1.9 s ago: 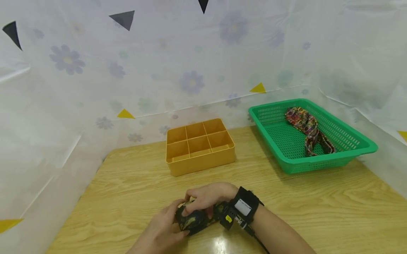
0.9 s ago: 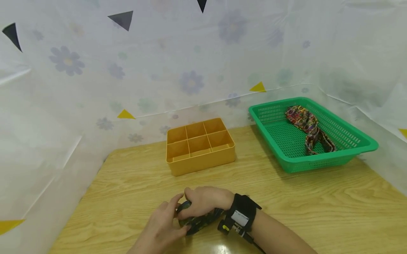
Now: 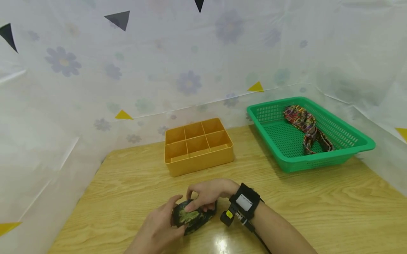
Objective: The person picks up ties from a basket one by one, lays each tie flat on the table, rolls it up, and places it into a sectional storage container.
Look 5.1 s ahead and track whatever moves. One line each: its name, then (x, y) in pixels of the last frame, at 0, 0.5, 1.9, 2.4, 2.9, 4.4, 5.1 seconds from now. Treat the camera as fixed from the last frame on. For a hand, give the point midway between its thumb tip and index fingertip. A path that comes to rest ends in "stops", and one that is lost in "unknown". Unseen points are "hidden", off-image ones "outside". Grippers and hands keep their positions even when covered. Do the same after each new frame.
dark floral tie: (192, 217) (192, 220) (196, 216) (196, 211) (193, 204) (180, 167) (171, 149)
left hand: (185, 212) (187, 210) (193, 207) (186, 207) (190, 202) (186, 168) (174, 150)
right hand: (188, 206) (181, 209) (187, 206) (194, 202) (192, 197) (220, 130) (226, 136)

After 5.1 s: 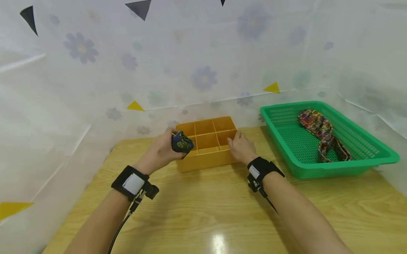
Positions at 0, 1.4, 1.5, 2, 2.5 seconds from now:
dark floral tie: (182, 143) (190, 148) (190, 148) (181, 150) (181, 150)
left hand: (185, 145) (188, 150) (188, 149) (198, 131) (213, 135)

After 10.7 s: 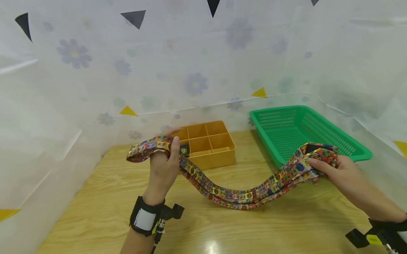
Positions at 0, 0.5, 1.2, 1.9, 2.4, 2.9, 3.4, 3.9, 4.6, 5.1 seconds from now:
multicolored patterned tie: hidden (234, 191) (235, 202) (240, 207) (241, 207) (243, 207) (244, 207) (244, 207) (259, 204) (257, 205)

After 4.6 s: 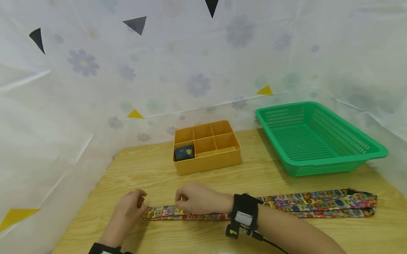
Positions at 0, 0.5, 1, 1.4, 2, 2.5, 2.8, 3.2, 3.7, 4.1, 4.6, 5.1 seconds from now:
left hand: (147, 201) (159, 199) (165, 197) (161, 197) (166, 197) (170, 197) (170, 199) (170, 198) (176, 197) (176, 198) (179, 199) (186, 199)
right hand: (178, 205) (154, 195) (158, 195) (160, 195) (164, 194) (166, 193) (169, 194) (173, 195) (171, 195) (174, 194) (178, 197) (172, 197)

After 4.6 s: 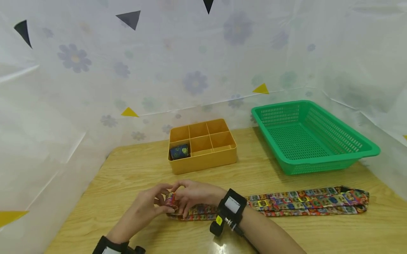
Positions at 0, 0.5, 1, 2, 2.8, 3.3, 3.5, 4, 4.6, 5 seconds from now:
left hand: (175, 199) (182, 198) (180, 198) (182, 201) (184, 202) (185, 202) (185, 203) (188, 209) (188, 209) (191, 205)
right hand: (174, 196) (167, 197) (170, 196) (175, 199) (174, 199) (176, 203) (177, 202) (179, 203) (186, 206) (181, 207)

